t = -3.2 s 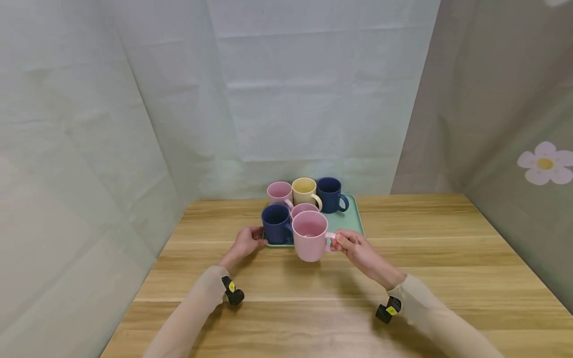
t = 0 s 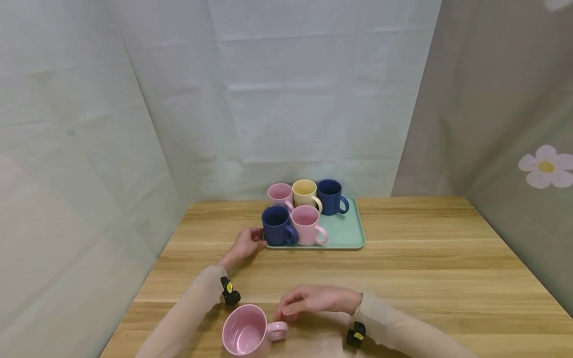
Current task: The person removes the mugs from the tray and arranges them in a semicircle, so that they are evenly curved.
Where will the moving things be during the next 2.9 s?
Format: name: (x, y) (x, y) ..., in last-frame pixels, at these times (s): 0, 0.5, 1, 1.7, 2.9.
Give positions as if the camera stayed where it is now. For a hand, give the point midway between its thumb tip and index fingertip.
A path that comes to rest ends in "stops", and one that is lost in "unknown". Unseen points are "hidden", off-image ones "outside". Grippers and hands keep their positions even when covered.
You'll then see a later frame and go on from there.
right hand: (270, 318) (289, 258) (308, 234) (311, 231) (313, 230)

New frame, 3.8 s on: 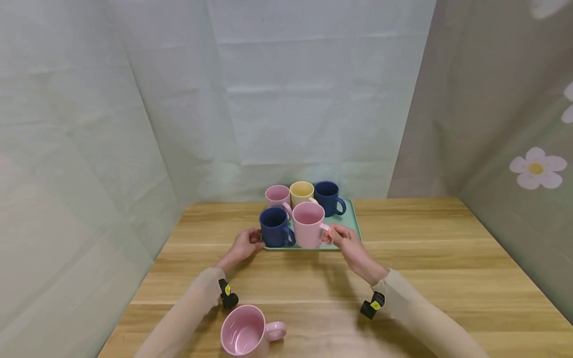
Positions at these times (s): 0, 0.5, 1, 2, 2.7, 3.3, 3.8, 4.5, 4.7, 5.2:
pink mug: (309, 225) (296, 241) (274, 272) (262, 289) stops
dark blue mug: (275, 227) (275, 227) (275, 227) (275, 227) (275, 227) (275, 227) (274, 226) (276, 225) (276, 225) (280, 238)
right hand: (316, 233) (305, 247) (287, 273) (274, 299) (278, 257) (282, 232) (277, 233) (279, 233) (281, 233) (290, 244)

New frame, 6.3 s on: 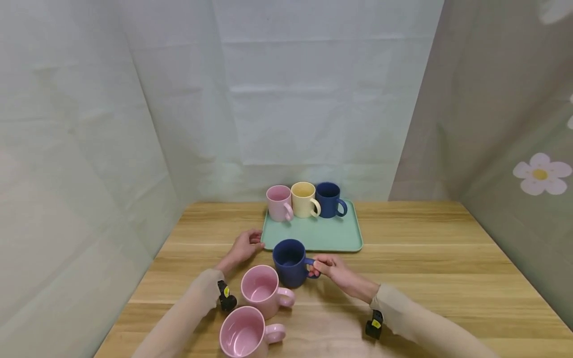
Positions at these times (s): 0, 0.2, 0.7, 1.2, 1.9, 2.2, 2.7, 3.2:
right hand: (303, 269) (303, 272) (304, 266) (313, 254) (329, 232) (331, 225) (335, 216) (336, 209)

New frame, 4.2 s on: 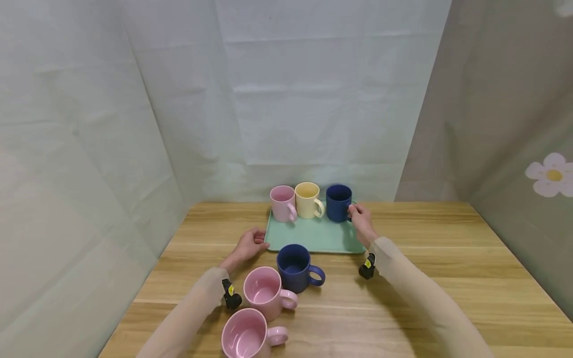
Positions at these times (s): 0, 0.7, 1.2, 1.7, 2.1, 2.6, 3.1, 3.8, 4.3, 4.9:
dark blue mug: (338, 203) (339, 209) (338, 217) (339, 229) (337, 239) (337, 252) (335, 260) stops
right hand: (340, 208) (345, 215) (348, 222) (350, 235) (350, 246) (350, 258) (349, 266) (345, 271) (343, 258) (339, 230)

